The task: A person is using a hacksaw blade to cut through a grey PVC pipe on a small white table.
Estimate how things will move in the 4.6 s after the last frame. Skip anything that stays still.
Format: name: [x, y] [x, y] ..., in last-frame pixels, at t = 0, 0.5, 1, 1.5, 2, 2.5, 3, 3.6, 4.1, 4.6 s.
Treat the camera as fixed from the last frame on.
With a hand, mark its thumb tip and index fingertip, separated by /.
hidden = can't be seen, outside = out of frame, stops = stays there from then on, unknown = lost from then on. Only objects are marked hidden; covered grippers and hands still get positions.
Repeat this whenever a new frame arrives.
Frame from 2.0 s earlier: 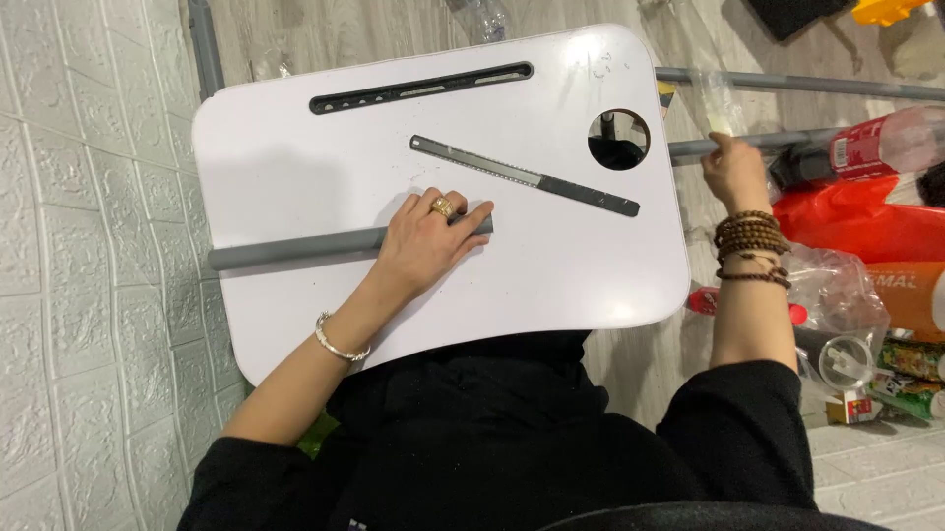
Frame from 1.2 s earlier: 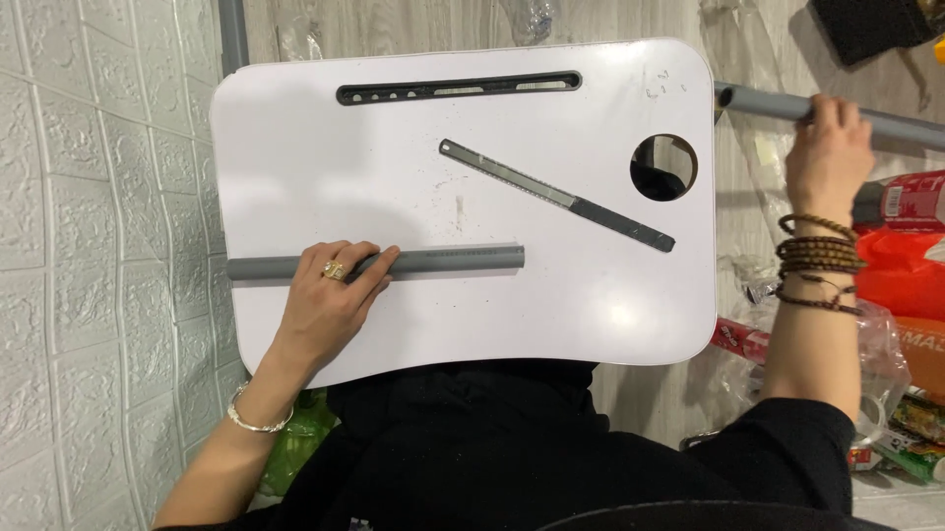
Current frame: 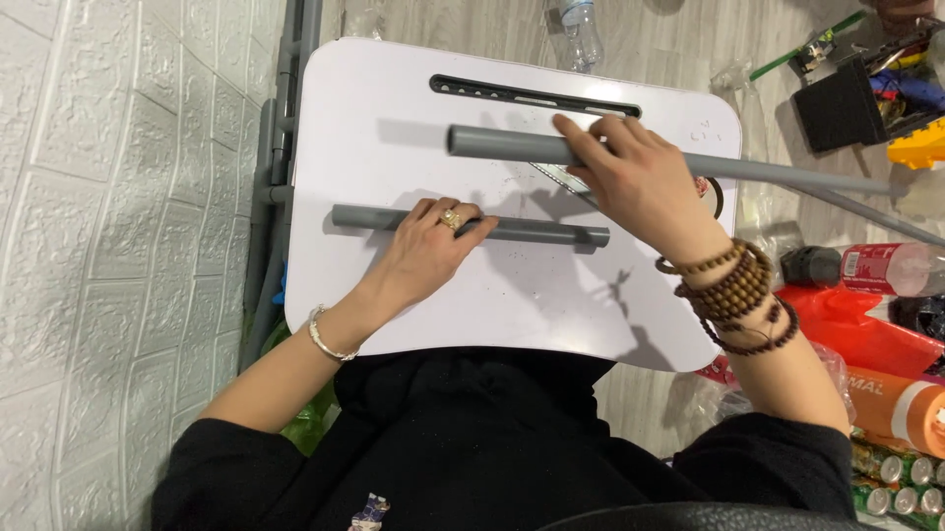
short grey PVC pipe: [471, 227] [459, 225] [460, 221] [463, 204] stops
long grey PVC pipe: [687, 164] [605, 167] [588, 172] [593, 175] [588, 178] [596, 177] [630, 182] [592, 184] [587, 185] [632, 186]
hacksaw blade with black handle: [576, 181] [576, 181] [576, 181] [576, 181] [576, 181] [602, 186] [620, 217] [661, 257] [711, 318] [623, 237]
left hand: [478, 231]/[491, 221] [479, 225]/[476, 225] [481, 223]/[468, 224] [469, 211]/[473, 182] [480, 213]/[482, 171] [483, 212]/[484, 171] [479, 215]/[486, 169] [478, 218]/[479, 172] [476, 217]/[479, 171] [481, 221]/[488, 175]
right hand: [570, 160]/[559, 118] [464, 185]/[445, 152] [448, 190]/[428, 158] [518, 221]/[504, 162] [583, 207]/[575, 169] [636, 247]/[646, 230] [664, 297]/[675, 283] [679, 331]/[694, 329] [732, 385]/[734, 392] [617, 316]/[639, 268]

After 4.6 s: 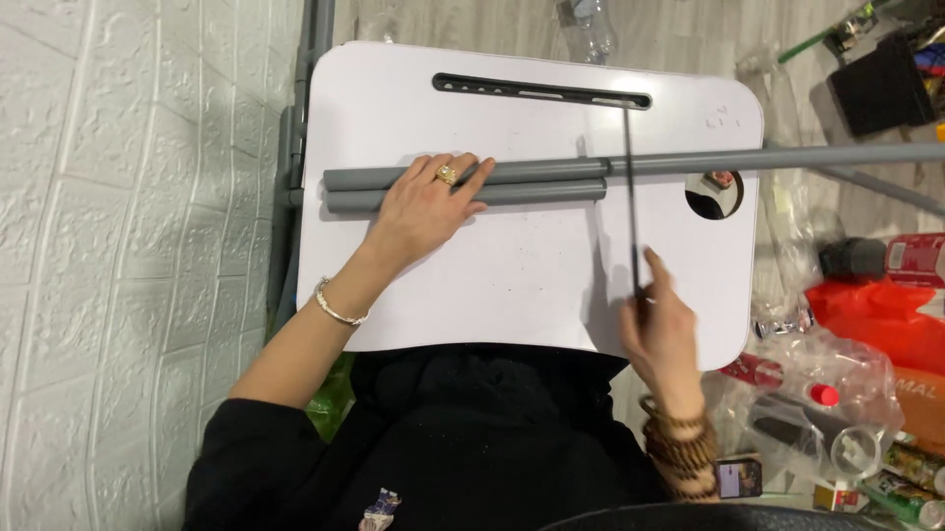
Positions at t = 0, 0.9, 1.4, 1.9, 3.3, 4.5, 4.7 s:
long grey PVC pipe: [638, 165] [638, 166] [636, 165] [624, 164] stops
hacksaw blade with black handle: [633, 221] [614, 198] [614, 204] [604, 203] [595, 175] [599, 171] [601, 168]
right hand: [628, 300]/[649, 250] [612, 280]/[619, 227] [611, 286]/[617, 232] [608, 288]/[614, 235] [600, 252]/[614, 201] stops

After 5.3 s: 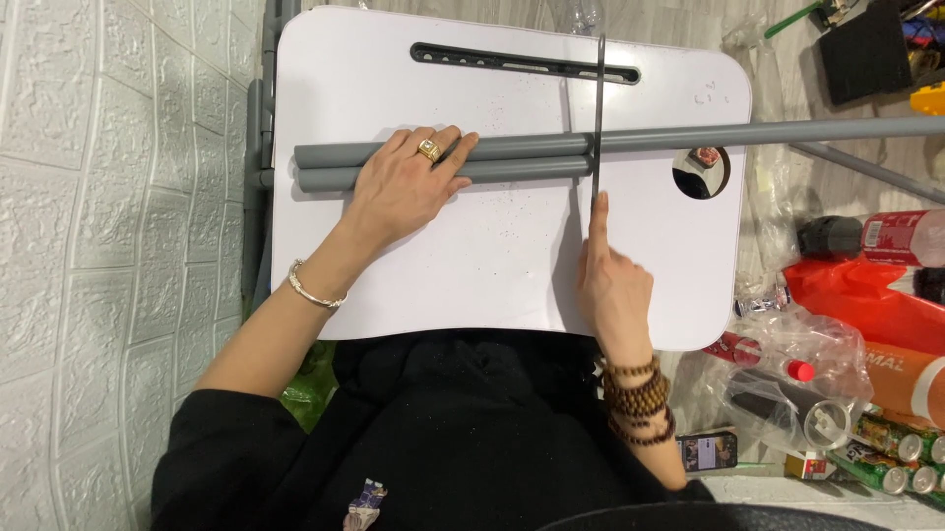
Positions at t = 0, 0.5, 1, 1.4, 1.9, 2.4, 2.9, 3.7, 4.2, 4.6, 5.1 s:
short grey PVC pipe: [444, 173] [445, 170] [451, 166] [445, 163] [446, 167] [444, 171] [425, 168] [463, 143] [459, 151] [456, 154] [450, 158]
long grey PVC pipe: [620, 140] [633, 137] [661, 134] [648, 120] [587, 150] [587, 152] [617, 120] [684, 112] [686, 122] [667, 124] [646, 132]
hacksaw blade with black handle: [596, 159] [599, 141] [599, 137] [592, 162] [592, 166] [591, 168] [580, 156] [602, 125] [601, 141] [599, 126] [627, 136]
left hand: [471, 180]/[471, 134] [470, 176]/[475, 130] [473, 175]/[480, 128] [465, 173]/[469, 125] [468, 173]/[466, 131] [471, 181]/[471, 138] [453, 174]/[451, 127] [479, 149]/[483, 107] [480, 161]/[483, 116] stops
right hand: [593, 248]/[605, 193] [595, 231]/[607, 174] [599, 236]/[607, 171] [595, 256]/[601, 191] [579, 251]/[596, 199] [580, 253]/[599, 200] [585, 247]/[588, 187] [603, 232]/[611, 164] [600, 241]/[609, 176] [601, 221]/[610, 156] [612, 234]/[633, 178]

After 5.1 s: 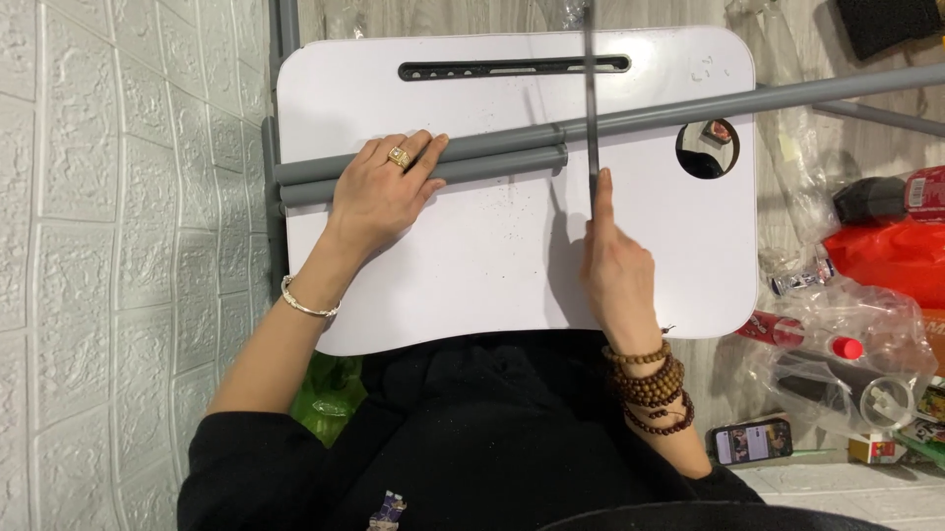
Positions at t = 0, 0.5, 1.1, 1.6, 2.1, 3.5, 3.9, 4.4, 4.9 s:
long grey PVC pipe: [611, 122] [599, 123] [585, 121] [583, 124] [583, 123] [604, 117] [608, 117] [608, 116] [599, 119]
hacksaw blade with black handle: [592, 130] [569, 140] [568, 140] [568, 139] [567, 142] [566, 138] [567, 146] [578, 150] [570, 146]
right hand: [593, 228]/[605, 170] [584, 231]/[595, 170] [584, 232]/[590, 173] [585, 226]/[591, 168] [579, 223]/[589, 173] [578, 225]/[586, 170] [579, 233]/[587, 179] [599, 214]/[605, 194] [589, 221]/[587, 177]

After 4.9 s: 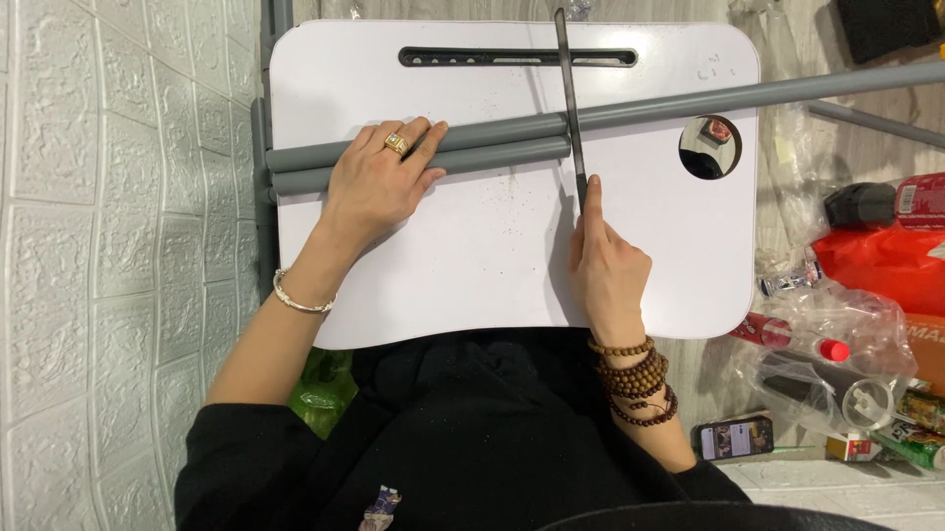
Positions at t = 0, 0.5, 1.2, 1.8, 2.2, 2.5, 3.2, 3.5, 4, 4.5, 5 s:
long grey PVC pipe: [607, 115] [601, 116] [563, 124] [591, 119] [601, 116] [604, 115] [606, 115] [609, 115] [603, 119] stops
right hand: [591, 219]/[592, 174] [584, 224]/[589, 172] [575, 223]/[586, 167] [576, 225]/[581, 163] [578, 232]/[583, 168] [578, 223]/[582, 158] [575, 229]/[580, 165] [576, 242]/[580, 179] [578, 247]/[581, 184] stops

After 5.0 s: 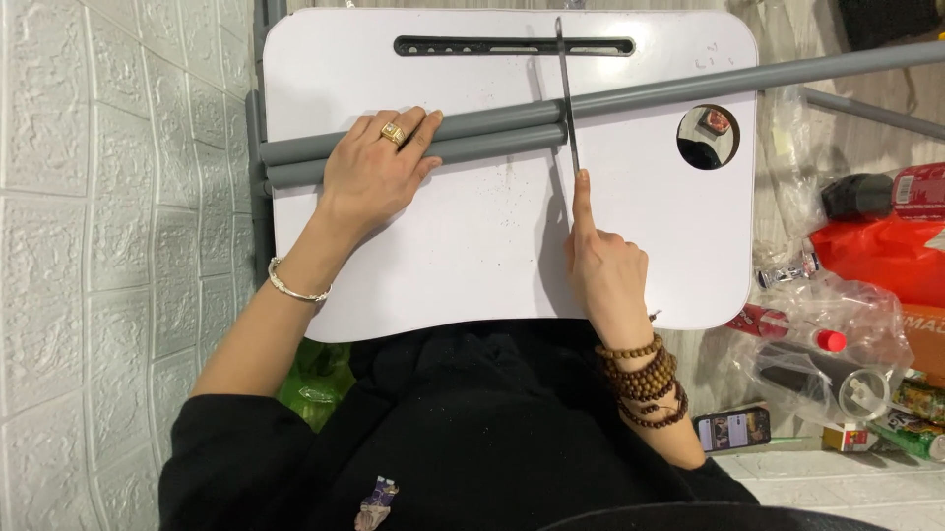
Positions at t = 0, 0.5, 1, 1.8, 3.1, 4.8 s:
short grey PVC pipe: [418, 155] [416, 157] [413, 160] [407, 176] [404, 191] [404, 180]
hacksaw blade with black handle: [573, 142] [569, 119] [569, 120] [562, 121] [569, 144] [572, 130]
left hand: [444, 159]/[442, 111] [444, 160]/[440, 112] [443, 164]/[444, 117] [516, 137]/[526, 92] [529, 128]/[534, 112] [526, 137]/[532, 120]
right hand: [582, 235]/[585, 170] [582, 217]/[584, 150] [576, 217]/[580, 150] [565, 217]/[577, 153] [571, 234]/[584, 174] unknown

